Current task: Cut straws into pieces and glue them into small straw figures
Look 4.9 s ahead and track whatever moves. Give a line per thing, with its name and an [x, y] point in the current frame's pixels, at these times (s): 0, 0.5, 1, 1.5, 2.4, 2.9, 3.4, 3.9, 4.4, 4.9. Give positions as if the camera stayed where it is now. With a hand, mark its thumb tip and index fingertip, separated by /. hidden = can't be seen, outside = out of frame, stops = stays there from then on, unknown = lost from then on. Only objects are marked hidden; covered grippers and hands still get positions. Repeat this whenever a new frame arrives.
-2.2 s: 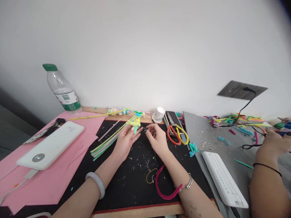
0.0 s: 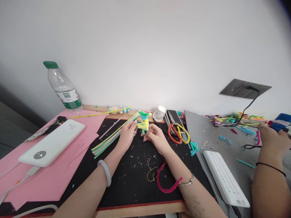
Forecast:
yellow and green pipe-cleaner figure: [144, 123] [146, 117] [150, 114] [144, 118] [144, 120] [145, 122] [146, 124] [140, 121] [139, 118] [149, 119]
left hand: [138, 122]/[135, 129] [133, 119]/[138, 127] [143, 123]/[146, 126] [149, 129]/[151, 127] [148, 130]/[146, 134] [147, 130]/[142, 136] [147, 133]/[142, 137] [143, 128]/[137, 135] [142, 127]/[139, 133] [148, 130]/[147, 134]
right hand: [145, 133]/[146, 130] [152, 127]/[150, 125] [155, 125]/[153, 126] [151, 127]/[151, 132] [156, 126]/[152, 121] [155, 126]/[151, 124] [155, 126]/[151, 125] [162, 123]/[157, 121] [163, 123]/[159, 120] [158, 124]/[155, 124]

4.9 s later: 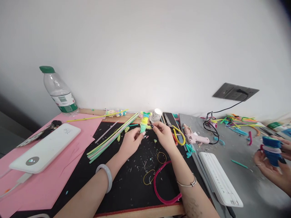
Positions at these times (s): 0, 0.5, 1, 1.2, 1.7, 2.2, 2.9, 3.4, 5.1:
yellow and green pipe-cleaner figure: [145, 122] [144, 122] [139, 120] [138, 120] [138, 119] [139, 119] [139, 119] [140, 120] [138, 119]
pink hot glue gun: [194, 137] [194, 137] [191, 135] [191, 134] [184, 116] [160, 128] [160, 129] [160, 129] [191, 127]
left hand: [144, 133]/[143, 137] [144, 132]/[143, 136] [141, 129]/[140, 133] [140, 129]/[140, 133] [140, 129]/[139, 132] [140, 130]/[139, 131] [142, 130]/[140, 135] [141, 130]/[140, 136] [140, 130]/[140, 131]
right hand: [154, 126]/[151, 127] [163, 123]/[159, 123] [199, 140]/[195, 133] [197, 139]/[196, 132] [179, 122]/[178, 127] [159, 134]/[157, 129] [159, 135]/[156, 130] [158, 135]/[156, 133] [189, 133]/[193, 128]

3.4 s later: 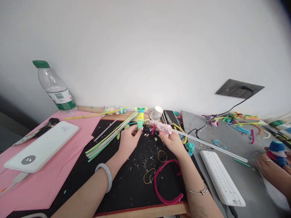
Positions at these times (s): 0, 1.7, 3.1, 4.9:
yellow and green pipe-cleaner figure: [140, 117] [138, 116] [148, 122] hidden
pink hot glue gun: [161, 127] [193, 125] [189, 129] [189, 129]
left hand: [142, 128]/[140, 134] [141, 128]/[141, 129] [147, 133]/[147, 136] [137, 126]/[139, 130]
right hand: [159, 133]/[157, 131] [191, 131]/[195, 127] [157, 129]/[153, 124] [81, 69]/[80, 64]

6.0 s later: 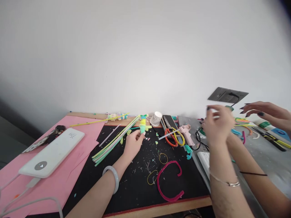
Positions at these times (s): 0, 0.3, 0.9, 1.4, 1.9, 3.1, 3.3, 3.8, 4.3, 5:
yellow and green pipe-cleaner figure: [143, 124] [145, 124] [147, 126] [146, 125] [148, 127] [150, 128] [151, 129] [151, 129] [147, 126] [151, 130]
clear water bottle with green cap: [207, 120] [229, 124] stops
left hand: [145, 133]/[144, 138] [146, 133]/[145, 138] [147, 136]/[146, 140] [148, 133]/[150, 135] [147, 134]/[152, 134] [150, 136]/[153, 138] [150, 137]/[153, 139] [151, 137]/[152, 141] [147, 134]/[149, 136] [149, 140]/[153, 141]

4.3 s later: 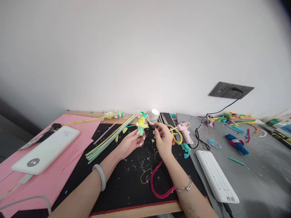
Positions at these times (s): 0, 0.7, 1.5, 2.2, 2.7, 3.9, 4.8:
yellow and green pipe-cleaner figure: [141, 124] [144, 128] [145, 130] [143, 130] [143, 130] [143, 130] [132, 125]
left hand: [140, 132]/[143, 134] [143, 137]/[147, 139] [143, 136]/[144, 131] [143, 135]/[143, 133] [143, 135]/[142, 131] [143, 133]/[143, 132] [133, 127]/[132, 126]
right hand: [155, 129]/[153, 123] [147, 132]/[144, 129] [146, 134]/[146, 130] [146, 134]/[144, 130] [146, 133]/[144, 130] [145, 134]/[145, 131] [152, 130]/[150, 129]

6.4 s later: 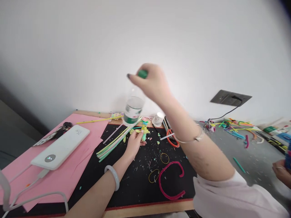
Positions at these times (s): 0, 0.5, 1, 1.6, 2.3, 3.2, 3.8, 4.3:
yellow and green pipe-cleaner figure: [144, 130] [142, 131] [140, 131] [146, 130] [148, 131] [147, 131] [148, 132] [139, 127]
clear water bottle with green cap: [135, 102] [91, 108] stops
right hand: [141, 61]/[138, 81] [75, 90]/[86, 90] [100, 88]/[108, 86] [155, 134]/[152, 130] [155, 135]/[151, 131] [155, 135]/[152, 132] [153, 136]/[151, 134] [162, 132]/[157, 128]

